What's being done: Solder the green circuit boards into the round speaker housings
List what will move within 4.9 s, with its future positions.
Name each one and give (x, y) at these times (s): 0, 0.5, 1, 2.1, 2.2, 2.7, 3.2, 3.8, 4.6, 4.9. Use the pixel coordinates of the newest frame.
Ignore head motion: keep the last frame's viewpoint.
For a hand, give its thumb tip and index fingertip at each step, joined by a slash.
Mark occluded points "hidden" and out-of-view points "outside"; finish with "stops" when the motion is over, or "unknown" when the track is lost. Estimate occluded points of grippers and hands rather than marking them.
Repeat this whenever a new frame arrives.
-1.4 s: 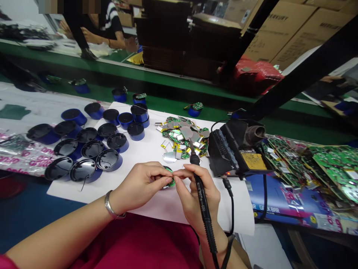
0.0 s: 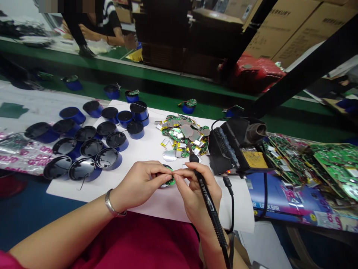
black soldering iron: (204, 188) (203, 189) (202, 193) (233, 198) (235, 208) (213, 223) (200, 226) (200, 225) (195, 200) (187, 199)
left hand: (170, 174)/(176, 177) (171, 175)/(175, 175) (173, 174)/(174, 178) (165, 181)/(166, 186) stops
right hand: (178, 176)/(187, 165) (178, 176)/(186, 165) (179, 178)/(187, 169) (219, 193)/(218, 172) (222, 198)/(218, 186) (196, 210)/(202, 215) (187, 211)/(191, 219) (187, 212)/(192, 219) (183, 185)/(175, 175) (175, 185)/(170, 176)

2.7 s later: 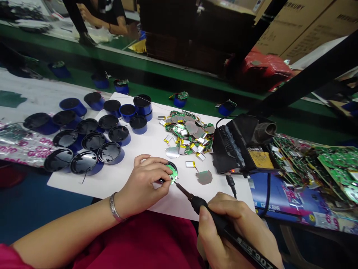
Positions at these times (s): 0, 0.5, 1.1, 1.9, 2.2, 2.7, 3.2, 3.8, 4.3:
black soldering iron: (220, 223) (208, 226) (208, 225) (201, 198) (192, 197) (189, 201) (235, 176) (221, 180) (220, 179)
right hand: (203, 209)/(209, 215) (193, 209)/(199, 219) (193, 210)/(200, 218) (188, 183)/(181, 172) (179, 182)/(175, 173) (176, 186)/(177, 177) (218, 166)/(214, 165) (198, 174)/(207, 181) (196, 175)/(205, 181)

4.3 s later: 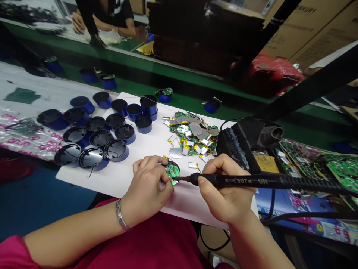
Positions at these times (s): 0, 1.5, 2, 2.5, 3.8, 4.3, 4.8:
black soldering iron: (224, 180) (226, 189) (226, 187) (225, 184) (197, 199) (204, 198) (203, 193)
green circuit board: (173, 173) (172, 172) (173, 173) (172, 172) (172, 173) (176, 174) (186, 84)
round blue speaker housing: (171, 173) (171, 172) (171, 173) (171, 172) (171, 172) (173, 173) (181, 90)
left hand: (167, 179)/(167, 185) (165, 179)/(166, 187) (166, 179)/(166, 187) (166, 179)/(167, 187) (166, 178)/(167, 186) (170, 180)/(169, 179) (183, 92)/(179, 89)
right hand: (200, 175)/(209, 181) (199, 181)/(209, 189) (198, 179)/(210, 188) (199, 174)/(212, 187) (184, 184)/(180, 174) (191, 182)/(191, 173) (195, 181)/(201, 170)

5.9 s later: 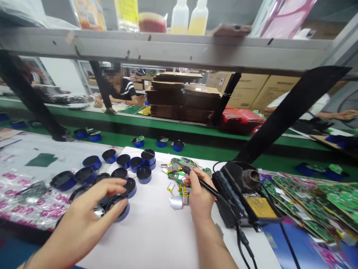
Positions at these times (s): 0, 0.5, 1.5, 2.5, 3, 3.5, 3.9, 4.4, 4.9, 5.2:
black soldering iron: (202, 183) (202, 184) (198, 187) (199, 187) (196, 186) (191, 184) (195, 180) stops
round blue speaker housing: (178, 146) (178, 146) (178, 146) (170, 140) (168, 141) (150, 144) stops
green circuit board: hidden hidden hidden (169, 126) (170, 133) (143, 142) stops
left hand: (125, 201)/(121, 194) (132, 210)/(129, 207) (175, 139)/(175, 137) (168, 127)/(168, 126) (168, 131)/(167, 131) (159, 128)/(157, 126) (142, 140)/(144, 137) (120, 170)/(122, 162) (118, 174)/(120, 165) (119, 175)/(120, 166)
right hand: (192, 172)/(191, 172) (194, 172)/(191, 172) (193, 180)/(192, 176) (191, 180)/(191, 176) (189, 180)/(189, 175) (185, 179)/(185, 173) (189, 172)/(188, 171) stops

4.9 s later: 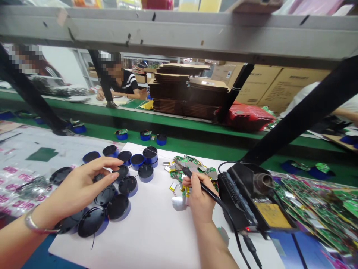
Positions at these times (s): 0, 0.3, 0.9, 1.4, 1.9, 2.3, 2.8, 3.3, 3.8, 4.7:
black soldering iron: (200, 184) (200, 184) (197, 184) (197, 184) (198, 186) (203, 204) (234, 227) (254, 256) (225, 254) (234, 257)
round blue speaker housing: (118, 207) (118, 207) (118, 207) (118, 207) (118, 207) (118, 210) (135, 199) (177, 236) stops
green circuit board: hidden hidden hidden hidden hidden hidden hidden hidden (183, 205) (202, 213)
left hand: (118, 174)/(121, 164) (118, 174)/(120, 165) (119, 175)/(120, 166) (117, 178)/(118, 167) (121, 181)/(120, 171) (134, 194)/(129, 171) (138, 208)/(139, 189) (180, 204)/(180, 196) (177, 205)/(177, 207) (176, 254)/(186, 219)
right hand: (194, 174)/(190, 176) (193, 174)/(190, 175) (190, 173)/(187, 173) (189, 173)/(186, 173) (188, 175)/(188, 168) (188, 190)/(192, 180) (216, 210)/(219, 196) (231, 226)/(229, 212) (199, 229)/(203, 214) (203, 232)/(216, 217)

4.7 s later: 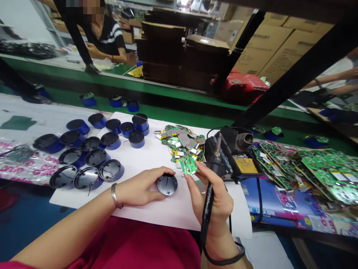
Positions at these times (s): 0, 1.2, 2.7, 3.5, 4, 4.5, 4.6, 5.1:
black soldering iron: (210, 191) (185, 201) (235, 213) (206, 236) (202, 233) (200, 231) (200, 231) (197, 235)
green circuit board: (188, 164) (167, 183) stops
left hand: (165, 196)/(175, 173) (166, 184)/(172, 185) (165, 187)/(167, 192) stops
right hand: (188, 179)/(200, 165) (170, 195)/(172, 181) (225, 205)/(223, 192) (196, 227)/(201, 228) (193, 224)/(196, 225) (192, 221)/(195, 224) (191, 221)/(195, 223) (187, 224)/(191, 226)

